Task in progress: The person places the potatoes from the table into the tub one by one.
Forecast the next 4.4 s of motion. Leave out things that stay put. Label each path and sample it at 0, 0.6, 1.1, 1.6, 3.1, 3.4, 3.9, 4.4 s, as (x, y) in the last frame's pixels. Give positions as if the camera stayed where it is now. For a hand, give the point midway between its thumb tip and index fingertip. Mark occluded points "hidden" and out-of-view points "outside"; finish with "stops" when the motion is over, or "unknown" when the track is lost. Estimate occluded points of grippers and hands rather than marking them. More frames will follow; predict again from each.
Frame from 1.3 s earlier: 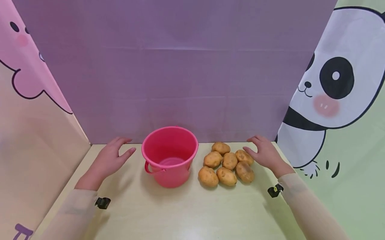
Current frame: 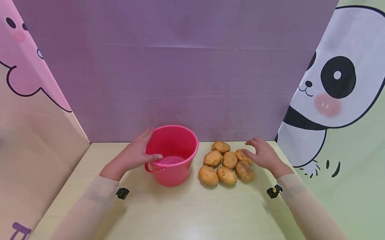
yellow-brown potato: (244, 157) (244, 157) (244, 157) (243, 155) (235, 138) (230, 134) (220, 129) (208, 126)
right hand: (237, 147) (235, 149) (234, 150) (232, 151) (222, 137) (217, 133) (208, 128) (195, 126)

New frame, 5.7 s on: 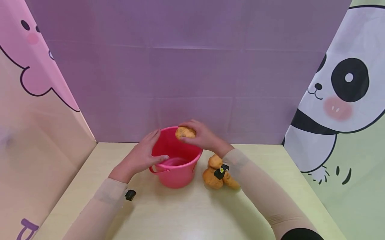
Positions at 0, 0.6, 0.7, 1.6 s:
yellow-brown potato: (186, 133) (178, 136) (177, 136) (174, 141)
right hand: (174, 134) (167, 136) stops

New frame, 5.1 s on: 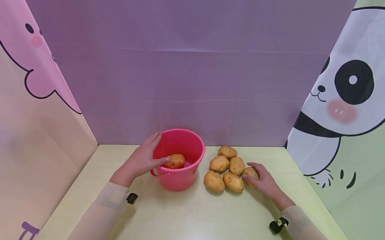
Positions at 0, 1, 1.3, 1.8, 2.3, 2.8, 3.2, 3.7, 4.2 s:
yellow-brown potato: (251, 177) (252, 168) (250, 161) (239, 151) (228, 143) (214, 136) (203, 133) (194, 134) (186, 136)
right hand: (239, 168) (240, 163) (237, 157) (227, 147) (215, 141) (201, 135) (192, 133) (183, 134) (176, 135)

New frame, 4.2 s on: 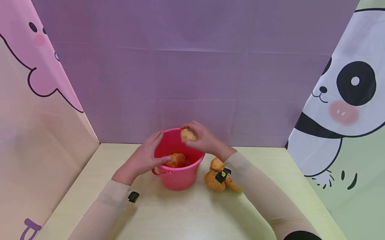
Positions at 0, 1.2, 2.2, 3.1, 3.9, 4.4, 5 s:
yellow-brown potato: (188, 136) (184, 152) (183, 165) stops
right hand: (178, 135) (171, 139) (190, 137) (213, 156) (219, 169) (219, 174) (219, 179)

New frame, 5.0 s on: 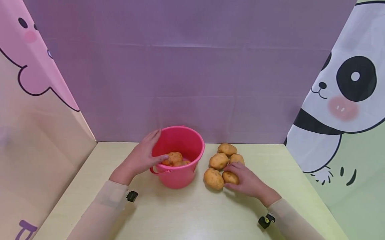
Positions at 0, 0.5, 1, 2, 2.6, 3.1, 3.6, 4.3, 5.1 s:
yellow-brown potato: (232, 178) (231, 178) (232, 176) (230, 166) (227, 159) (223, 152) (220, 144) (211, 137) (199, 135)
yellow-brown potato: (237, 161) (244, 165) stops
right hand: (218, 177) (218, 178) (220, 176) (218, 164) (213, 157) (210, 151) (208, 143) (199, 136) (187, 135)

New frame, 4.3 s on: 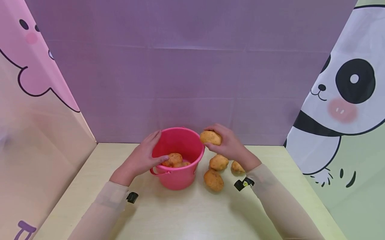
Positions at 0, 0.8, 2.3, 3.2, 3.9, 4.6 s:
yellow-brown potato: (211, 139) (199, 136) (184, 138) (183, 152) stops
right hand: (198, 138) (187, 136) (174, 139) (175, 142) (197, 141) (220, 152)

